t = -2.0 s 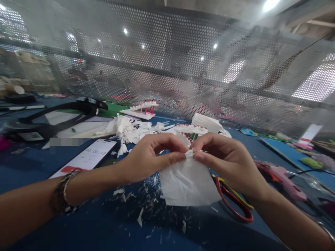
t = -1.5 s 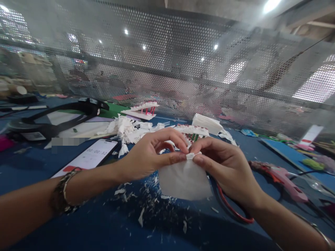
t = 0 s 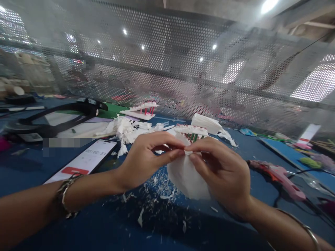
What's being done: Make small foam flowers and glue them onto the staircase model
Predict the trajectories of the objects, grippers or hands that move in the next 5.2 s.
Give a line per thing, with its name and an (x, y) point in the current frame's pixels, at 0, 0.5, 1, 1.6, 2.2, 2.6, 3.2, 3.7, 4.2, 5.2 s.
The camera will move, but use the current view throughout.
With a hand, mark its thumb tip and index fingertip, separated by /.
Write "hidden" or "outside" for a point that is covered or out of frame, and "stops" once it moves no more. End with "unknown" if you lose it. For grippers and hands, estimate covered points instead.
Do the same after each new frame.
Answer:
white tissue sheet: (186, 177) (186, 179) (192, 181) (185, 172) (181, 196) (176, 210) (175, 217) (173, 220) (175, 225) (181, 222)
left hand: (184, 153)/(189, 153) (186, 159)/(188, 157) (187, 163)/(191, 160) (178, 151)/(181, 153) (168, 172)/(172, 176) (168, 182)/(172, 186) (168, 192)/(172, 195) (170, 197)/(172, 198) (171, 196)/(174, 200) (160, 177)/(162, 173)
right hand: (190, 155)/(186, 152) (189, 157)/(186, 155) (184, 156)/(192, 155) (184, 161)/(177, 158) (173, 172)/(170, 175) (172, 185)/(171, 185) (175, 193)/(174, 195) (174, 193)/(175, 195) (175, 196)/(176, 198) (181, 199)/(180, 205)

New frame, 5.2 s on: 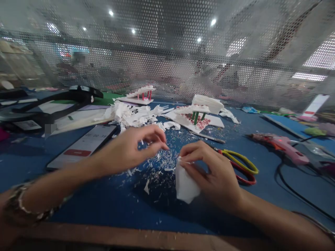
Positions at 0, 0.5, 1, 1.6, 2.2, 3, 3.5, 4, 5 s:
white tissue sheet: (186, 183) (187, 177) (182, 184) (179, 173) (178, 174) (171, 177) (174, 182) (174, 179) (173, 171)
left hand: (161, 146)/(163, 142) (123, 111)/(124, 109) (180, 166)/(178, 154) (172, 161)/(176, 162) (171, 163)/(176, 163) (172, 157)/(173, 158) (174, 163)/(175, 165) (177, 167)/(176, 165) (173, 160)/(175, 151)
right hand: (185, 163)/(184, 168) (185, 157)/(185, 161) (179, 163)/(180, 166) (181, 161)/(179, 157) (179, 161)/(180, 162) (177, 163)/(170, 160) (179, 166)/(176, 165) (177, 164)/(182, 167) (178, 160)/(181, 159)

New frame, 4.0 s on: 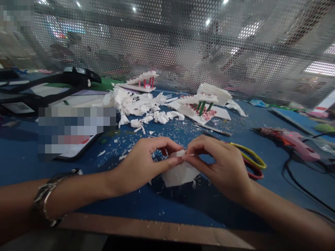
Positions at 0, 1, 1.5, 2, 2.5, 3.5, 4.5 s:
white tissue sheet: (180, 172) (179, 163) (177, 166) (183, 164) (183, 165) (176, 149) (182, 177)
left hand: (183, 159)/(182, 157) (179, 151)/(183, 142) (180, 154)/(179, 155) (180, 151)/(187, 155) (182, 154)/(188, 153) (174, 134)/(179, 136) (182, 156)/(189, 156)
right hand: (184, 156)/(189, 159) (185, 152)/(189, 151) (185, 155)/(189, 158) (186, 153)/(189, 155) (186, 155)/(190, 153) (187, 153)/(185, 143) (186, 161)/(179, 158)

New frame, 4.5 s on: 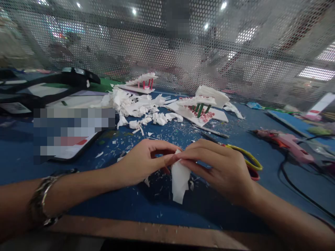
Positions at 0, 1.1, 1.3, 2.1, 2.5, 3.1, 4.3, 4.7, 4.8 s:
white tissue sheet: (180, 178) (184, 181) (183, 177) (175, 168) (176, 165) (178, 162) (179, 161) (178, 154) (180, 154)
left hand: (180, 158)/(187, 157) (180, 161)/(186, 164) (178, 160)/(183, 165) (175, 157)/(186, 155) (175, 157)/(182, 159) (172, 154)/(182, 156) (180, 166)/(183, 163) (178, 145)/(175, 147) (176, 141)/(172, 144)
right hand: (184, 163)/(177, 160) (184, 161)/(184, 166) (184, 158)/(187, 164) (183, 157)/(185, 159) (183, 159)/(184, 160) (185, 158)/(184, 159) (181, 165)/(188, 167) (178, 172)/(186, 150) (172, 177)/(179, 157)

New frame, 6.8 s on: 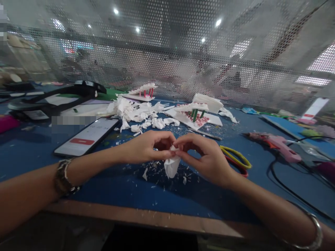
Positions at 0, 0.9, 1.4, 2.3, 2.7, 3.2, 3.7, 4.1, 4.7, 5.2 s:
folded white tissue piece: (172, 163) (170, 167) (174, 164) (172, 162) (173, 163) (176, 161) (175, 171) (175, 172) (176, 173) (176, 182)
left hand: (175, 155)/(175, 154) (172, 158)/(171, 156) (172, 157)/(173, 155) (175, 155)/(173, 152) (177, 157)/(174, 152) (176, 155)/(176, 147) (173, 161)/(174, 155) (173, 157)/(174, 156) (174, 157)/(171, 157) (177, 163)/(171, 164)
right hand: (176, 153)/(173, 149) (175, 158)/(171, 157) (174, 154)/(177, 155) (175, 158)/(176, 150) (177, 155)/(173, 154) (182, 152)/(176, 155) (177, 159)/(173, 161) (180, 156)/(172, 158) (178, 157)/(174, 160) (174, 164)/(178, 164)

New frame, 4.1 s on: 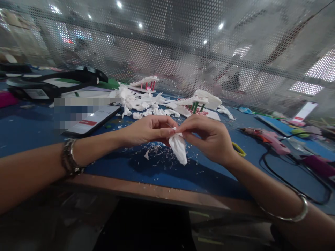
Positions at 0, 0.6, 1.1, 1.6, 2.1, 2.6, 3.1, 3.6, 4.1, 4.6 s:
folded white tissue piece: (178, 147) (178, 148) (179, 154) (179, 154) (181, 154) (183, 145) (189, 140) (186, 138) stops
left hand: (176, 134)/(177, 134) (177, 135)/(175, 134) (181, 137)/(174, 139) (180, 135)/(177, 138) (180, 133)/(176, 137) (182, 128)/(177, 130) (189, 123)/(187, 130) (188, 122)/(185, 128) (186, 124)/(184, 129) (187, 126)/(183, 129)
right hand: (183, 133)/(176, 134) (181, 134)/(177, 135) (178, 138)/(182, 138) (179, 137)/(181, 137) (181, 133)/(186, 137) (179, 126)/(185, 129) (188, 126)/(186, 110) (189, 123)/(181, 112) (186, 123)/(177, 115) (186, 125)/(176, 118)

